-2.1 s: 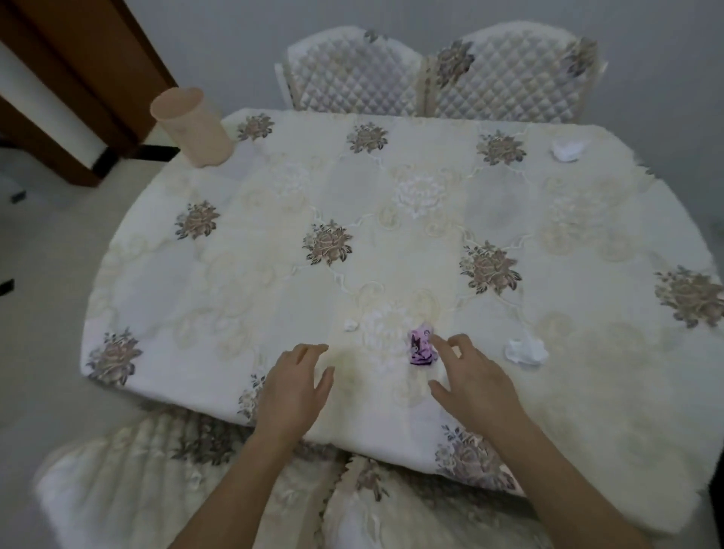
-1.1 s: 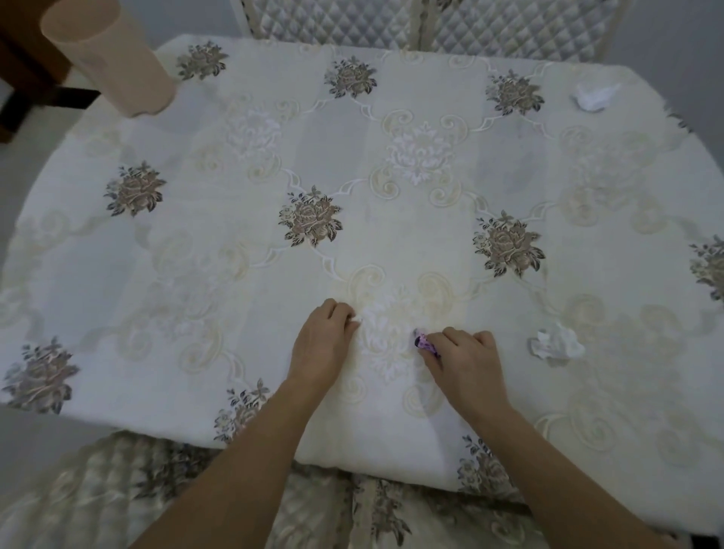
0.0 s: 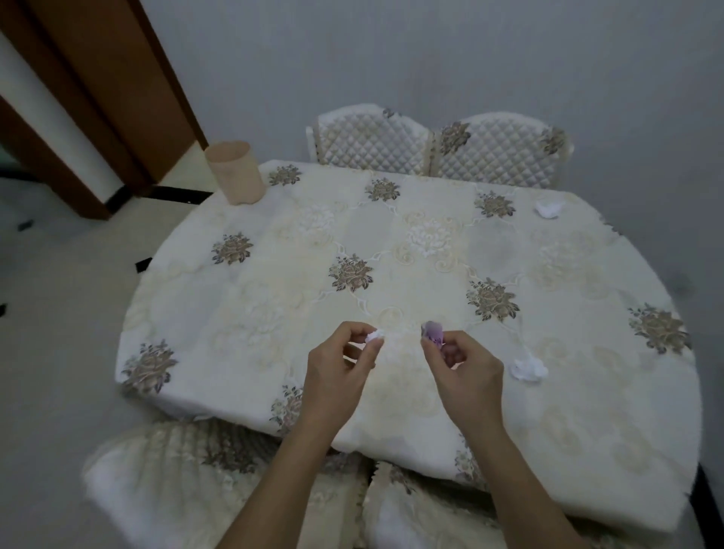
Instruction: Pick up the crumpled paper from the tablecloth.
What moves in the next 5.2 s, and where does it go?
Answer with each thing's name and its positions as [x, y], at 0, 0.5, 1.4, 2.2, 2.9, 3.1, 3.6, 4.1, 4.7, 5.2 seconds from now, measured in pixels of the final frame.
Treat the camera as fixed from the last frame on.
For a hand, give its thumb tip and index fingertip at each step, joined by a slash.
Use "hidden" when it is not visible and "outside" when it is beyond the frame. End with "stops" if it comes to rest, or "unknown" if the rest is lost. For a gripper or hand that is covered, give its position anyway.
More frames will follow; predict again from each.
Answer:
small white paper scrap: [374, 335] [188, 474] outside outside outside outside outside [67, 101] [168, 76] [231, 78]
crumpled purple wrapper: [432, 333] [273, 402] outside outside outside outside outside [97, 112] [192, 86] [234, 91]
left hand: [379, 339]/[376, 340] [206, 459]/[204, 459] outside outside outside outside outside [75, 106]/[80, 108] [175, 85]/[172, 83] [233, 84]/[236, 86]
right hand: [428, 343]/[433, 355] [275, 412]/[280, 419] outside outside outside outside outside [99, 118]/[101, 128] [193, 93]/[191, 100] [237, 97]/[233, 103]

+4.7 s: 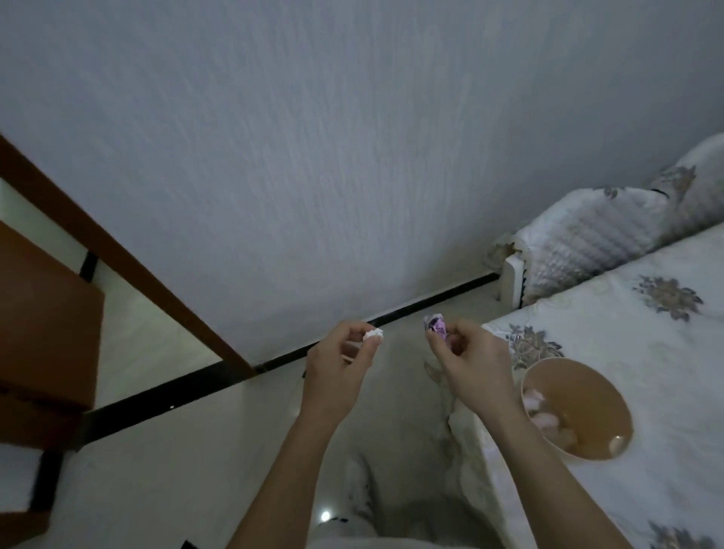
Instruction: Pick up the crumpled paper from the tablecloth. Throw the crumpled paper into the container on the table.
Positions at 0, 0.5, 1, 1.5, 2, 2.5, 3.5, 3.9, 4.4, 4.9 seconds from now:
small white paper scrap: [373, 334] [507, 273] [577, 347] hidden hidden hidden hidden hidden hidden hidden
crumpled purple wrapper: [436, 325] [563, 300] [622, 392] hidden hidden hidden hidden hidden hidden hidden
left hand: [375, 337]/[376, 340] [510, 277]/[508, 277] [584, 353]/[584, 351] [570, 395]/[594, 372] [634, 348]/[650, 323] outside outside unknown
right hand: [432, 334]/[440, 351] [556, 302]/[552, 316] [608, 392]/[615, 403] [580, 416]/[605, 426] [659, 383]/[702, 374] outside outside unknown

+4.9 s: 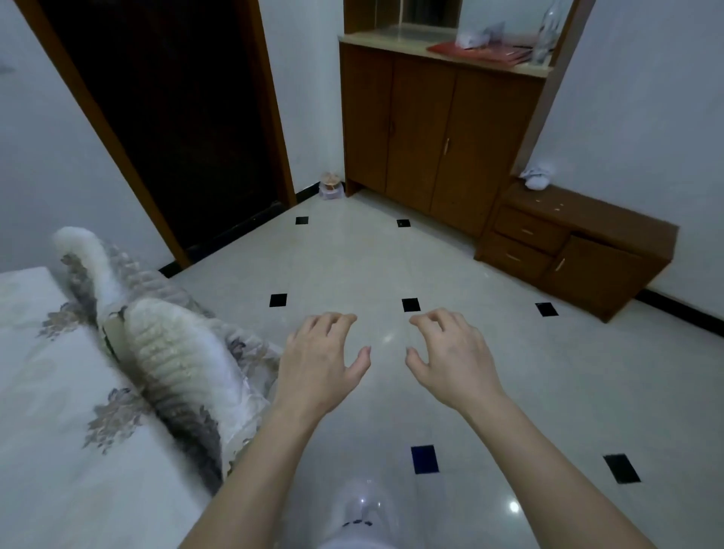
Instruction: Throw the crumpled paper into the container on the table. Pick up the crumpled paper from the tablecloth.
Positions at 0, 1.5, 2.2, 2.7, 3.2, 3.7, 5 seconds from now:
left hand: [363, 350]/[348, 324] [239, 170]/[221, 171] [103, 158]/[84, 161] [38, 150]/[18, 156] outside outside outside
right hand: [413, 353]/[418, 330] [260, 170]/[253, 165] [126, 156]/[118, 154] [60, 151]/[52, 150] outside outside outside

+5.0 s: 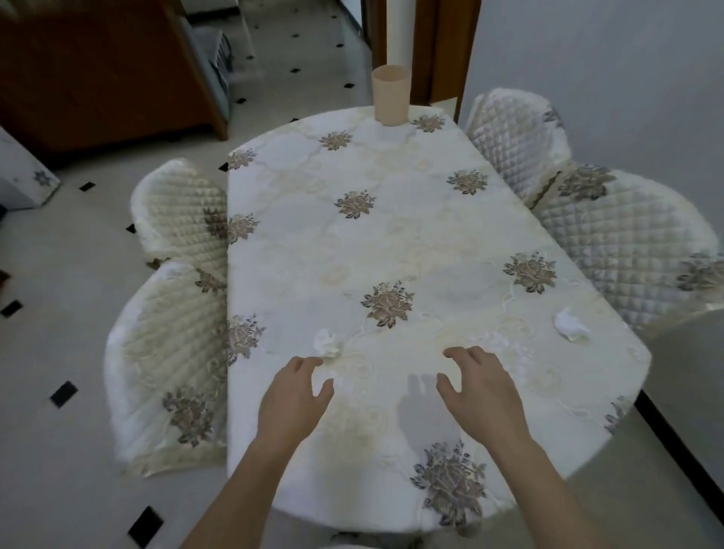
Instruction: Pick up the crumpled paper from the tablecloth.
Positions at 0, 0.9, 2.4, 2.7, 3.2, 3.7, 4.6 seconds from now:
larger crumpled white tissue: [327, 343] [335, 343] [479, 352] [475, 321] [388, 303] [279, 401] outside
crumpled white tissue: [570, 325] [570, 325] [573, 313] [553, 290] [484, 270] [364, 341] outside
left hand: [330, 379]/[321, 361] [338, 353]/[331, 340] [483, 359]/[482, 365] [483, 323]/[486, 321] [398, 307]/[396, 311] [296, 401]/[281, 400] outside
right hand: [441, 375]/[445, 355] [470, 403]/[479, 371] [574, 317]/[582, 321] [550, 296]/[556, 302] [481, 276]/[490, 284] [361, 352]/[367, 350] outside

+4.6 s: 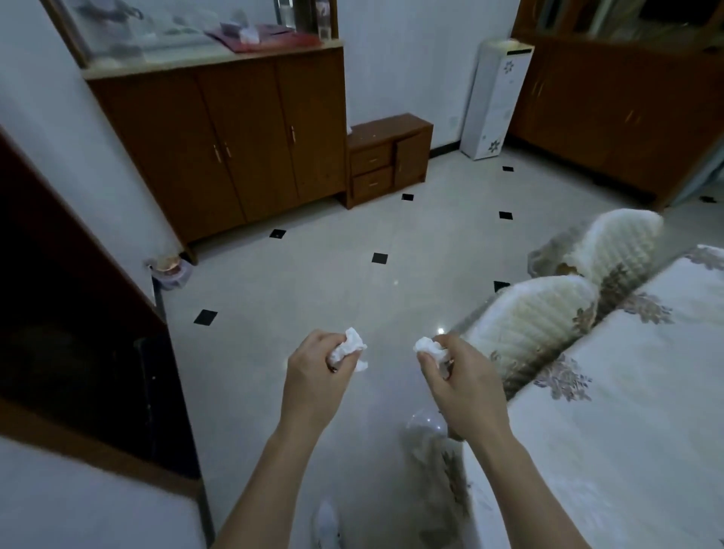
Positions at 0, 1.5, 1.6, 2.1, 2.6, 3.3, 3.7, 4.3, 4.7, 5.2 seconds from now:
larger crumpled white tissue: [348, 346] [445, 152] [456, 149] [502, 107] [552, 106] [689, 102] outside outside outside outside
crumpled white tissue: [430, 349] [476, 158] [485, 155] [526, 113] [570, 113] [713, 106] outside outside outside outside
left hand: [357, 352]/[350, 355] [448, 156]/[444, 156] [458, 153]/[454, 152] [502, 111]/[498, 110] [552, 110]/[548, 107] [689, 108]/[686, 103] outside outside outside outside
right hand: [425, 354]/[431, 352] [473, 170]/[473, 175] [482, 168]/[482, 171] [525, 126]/[524, 131] [568, 128]/[567, 132] [706, 126]/[703, 127] outside outside outside outside

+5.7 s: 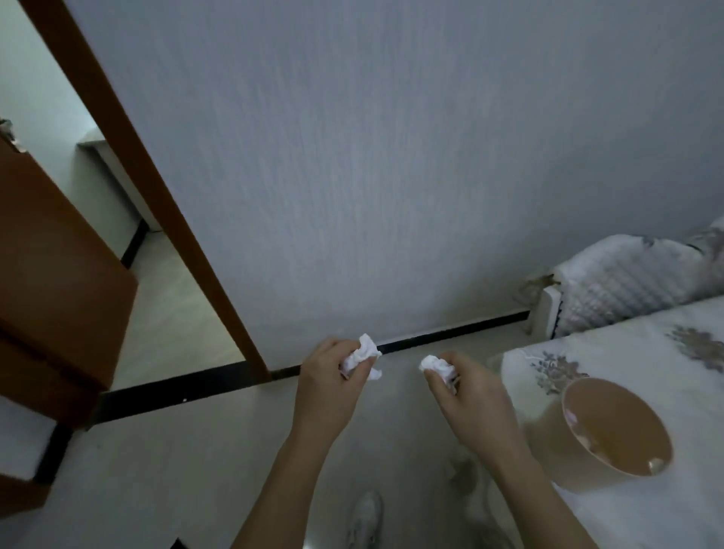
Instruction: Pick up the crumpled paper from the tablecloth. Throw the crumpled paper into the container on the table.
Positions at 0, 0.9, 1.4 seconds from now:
larger crumpled white tissue: [362, 354] [606, 368] [640, 394]
crumpled white tissue: [438, 367] [692, 442] [665, 414]
left hand: [370, 358]/[363, 367] [607, 376]/[611, 367] [637, 385]/[623, 385]
right hand: [431, 368]/[441, 381] [680, 439]/[697, 448] [655, 427]/[674, 438]

